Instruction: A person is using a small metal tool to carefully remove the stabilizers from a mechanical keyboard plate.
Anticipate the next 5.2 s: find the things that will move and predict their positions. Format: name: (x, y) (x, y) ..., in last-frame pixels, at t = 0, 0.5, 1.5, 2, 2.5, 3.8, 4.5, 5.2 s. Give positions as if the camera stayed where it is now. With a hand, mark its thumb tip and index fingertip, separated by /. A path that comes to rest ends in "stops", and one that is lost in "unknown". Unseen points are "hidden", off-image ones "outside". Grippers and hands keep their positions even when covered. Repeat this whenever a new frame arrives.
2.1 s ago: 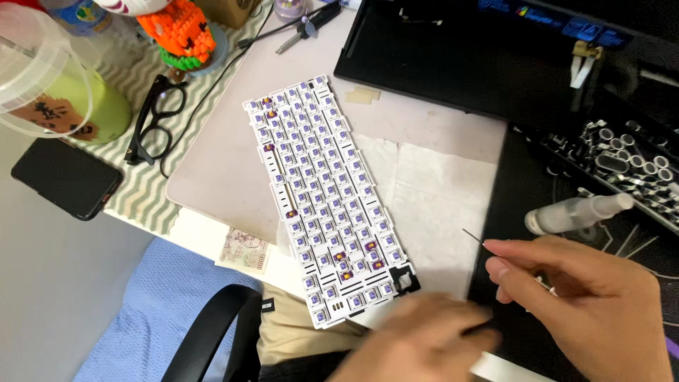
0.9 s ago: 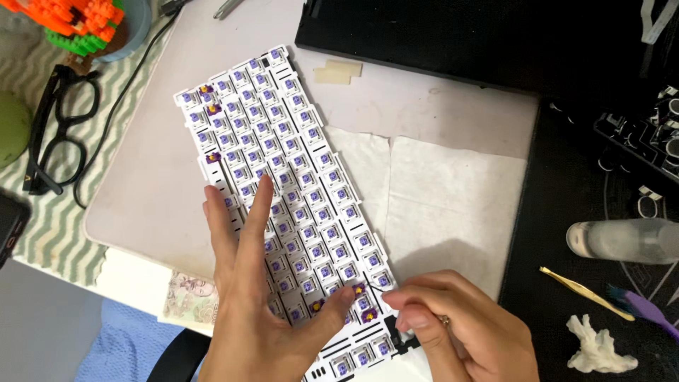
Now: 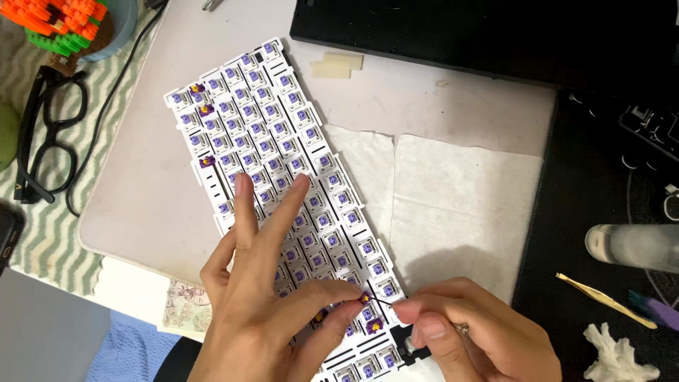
small silver screwdriver: (412, 312) (467, 314) hidden hidden hidden hidden hidden hidden
left hand: (359, 300)/(355, 302) (359, 305)/(355, 305) (348, 310)/(338, 283) (348, 314)/(350, 304) (347, 313)/(352, 312) (344, 316)/(348, 320) (347, 310)/(351, 316) (345, 311)/(352, 303)
right hand: (421, 310)/(394, 319) (484, 315)/(445, 348) (369, 310)/(368, 303) (379, 307)/(372, 293) (375, 309)/(369, 290) (373, 301)/(377, 299) (372, 293)/(386, 299) (497, 338)/(481, 298)

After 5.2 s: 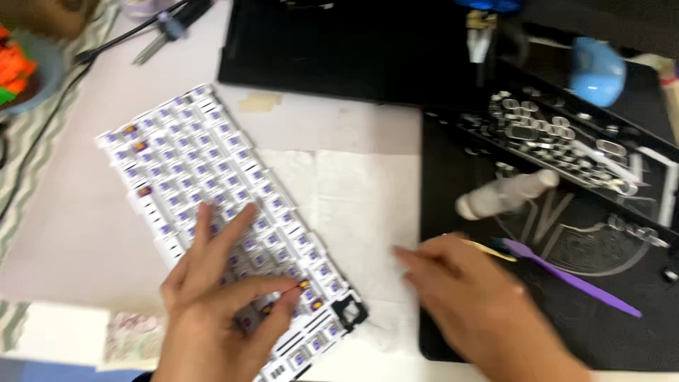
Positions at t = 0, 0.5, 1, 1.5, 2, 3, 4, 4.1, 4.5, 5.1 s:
gold tweezers: (484, 248) (457, 244) (341, 274) (328, 273) (327, 276) (330, 272) (343, 272) (343, 272) (330, 277) (324, 280)
left hand: (294, 299)/(298, 289) (293, 294)/(297, 286) (294, 294)/(297, 288) (295, 293)/(296, 288) (303, 297)/(300, 287) (303, 283)/(287, 290) (302, 291)/(311, 274) (303, 290)/(307, 277) stops
right hand: (412, 286)/(396, 259) (467, 257)/(469, 244) (360, 282)/(341, 269) (349, 279)/(333, 271) (351, 272)/(333, 271) (349, 283)/(332, 270) (361, 280)/(346, 265) (363, 278)/(346, 266) (350, 286)/(337, 276) (348, 282)/(330, 276)

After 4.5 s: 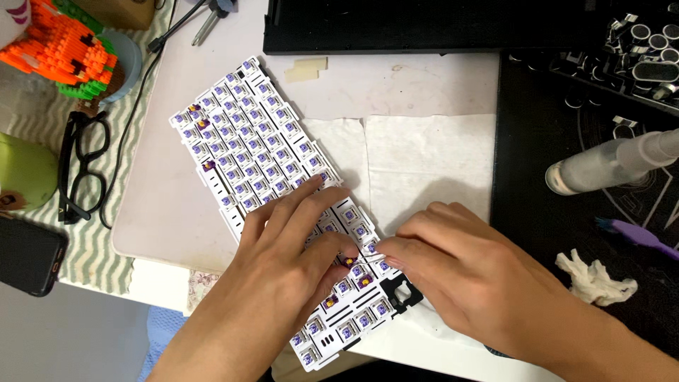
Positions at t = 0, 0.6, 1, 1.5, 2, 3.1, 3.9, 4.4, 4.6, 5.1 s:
left hand: (348, 265)/(351, 247) (344, 264)/(351, 249) (345, 263)/(352, 248) (345, 267)/(354, 244) (345, 265)/(353, 245) (347, 261)/(353, 250) (346, 270)/(342, 257) (342, 269)/(342, 259) (344, 268)/(342, 257) (346, 266)/(349, 261)
right hand: (395, 264)/(382, 253) (394, 259)/(375, 251) (398, 251)/(372, 251) (394, 242)/(375, 247) (389, 251)/(374, 247) (403, 239)/(377, 243) (404, 240)/(380, 244) (402, 244)/(379, 245) (406, 240)/(379, 243) (395, 243)/(377, 245)

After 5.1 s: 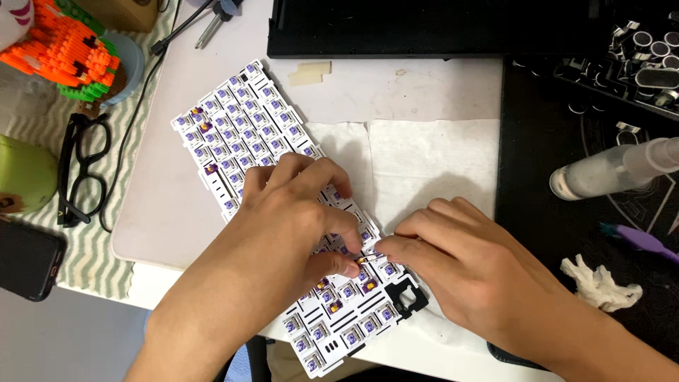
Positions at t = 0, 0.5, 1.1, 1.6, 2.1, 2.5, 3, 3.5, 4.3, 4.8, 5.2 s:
gold tweezers: (375, 255) (378, 252) (387, 250) (382, 253) (386, 249) (384, 252) (376, 254) (374, 255) (372, 256) (376, 254) (376, 252)
left hand: (351, 273)/(354, 268) (348, 279)/(353, 246) (352, 285)/(359, 234) (351, 274)/(360, 274) (354, 268)/(361, 261) (353, 267)/(360, 268) stops
right hand: (402, 251)/(383, 252) (402, 263)/(384, 248) (398, 259)/(386, 242) (393, 263)/(382, 247) (399, 252)/(385, 247) (404, 262)/(385, 246) (401, 260)/(378, 247) (401, 262)/(377, 247) (398, 250)/(377, 252) (405, 243)/(382, 246) (403, 242)/(385, 244)

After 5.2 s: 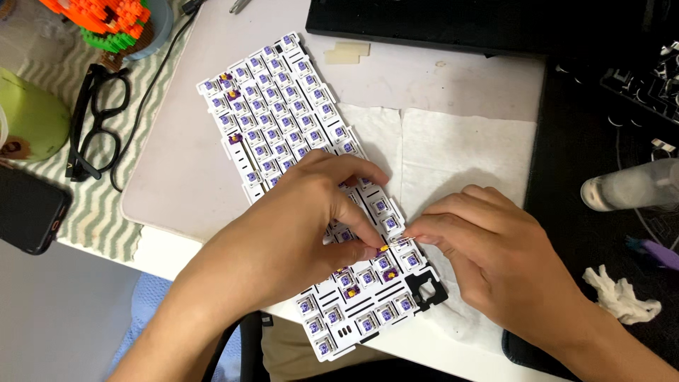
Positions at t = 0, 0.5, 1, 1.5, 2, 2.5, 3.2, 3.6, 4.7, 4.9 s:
gold tweezers: (401, 240) (399, 241) (396, 244) (402, 243) (399, 242) (401, 243) (396, 243) (397, 244) (395, 244) (414, 229)
left hand: (377, 254)/(388, 254) (372, 250)/(384, 256) (369, 255)/(389, 236) (373, 257)/(390, 235) (369, 256)/(385, 248) (377, 253)/(387, 251) (375, 258)/(385, 241) (372, 260)/(387, 239) (365, 257)/(362, 137) (370, 255)/(287, 104)
right hand: (430, 233)/(411, 233) (433, 235)/(407, 236) (431, 235)/(407, 239) (435, 230)/(411, 238) (434, 229)/(408, 237) (433, 229)/(409, 237) (431, 232)/(406, 238) (424, 234)/(406, 240) (429, 241)/(405, 242) (436, 241)/(406, 217)

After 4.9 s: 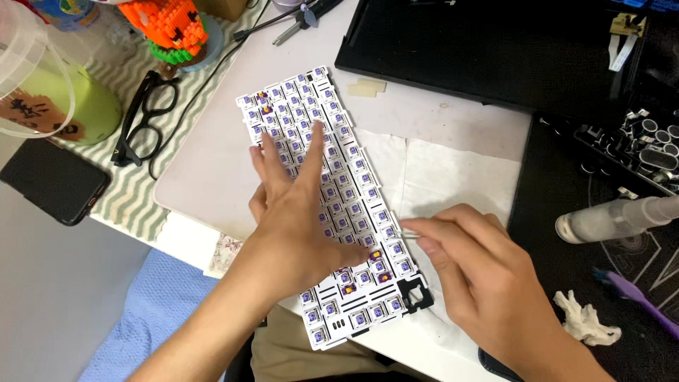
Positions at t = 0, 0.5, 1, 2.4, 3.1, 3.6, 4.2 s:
gold tweezers: (411, 233) (399, 231) (395, 225) (393, 251) (386, 246) (394, 238) (458, 196)
left hand: (369, 260)/(314, 122) (367, 260)/(272, 147) (372, 258)/(273, 155) (370, 260)/(269, 158) stops
right hand: (428, 245)/(404, 223) (371, 264)/(380, 254) (368, 256)/(399, 246) (379, 254)/(386, 253) (373, 249)/(371, 258) (380, 242)/(380, 245) (453, 226)/(462, 187)

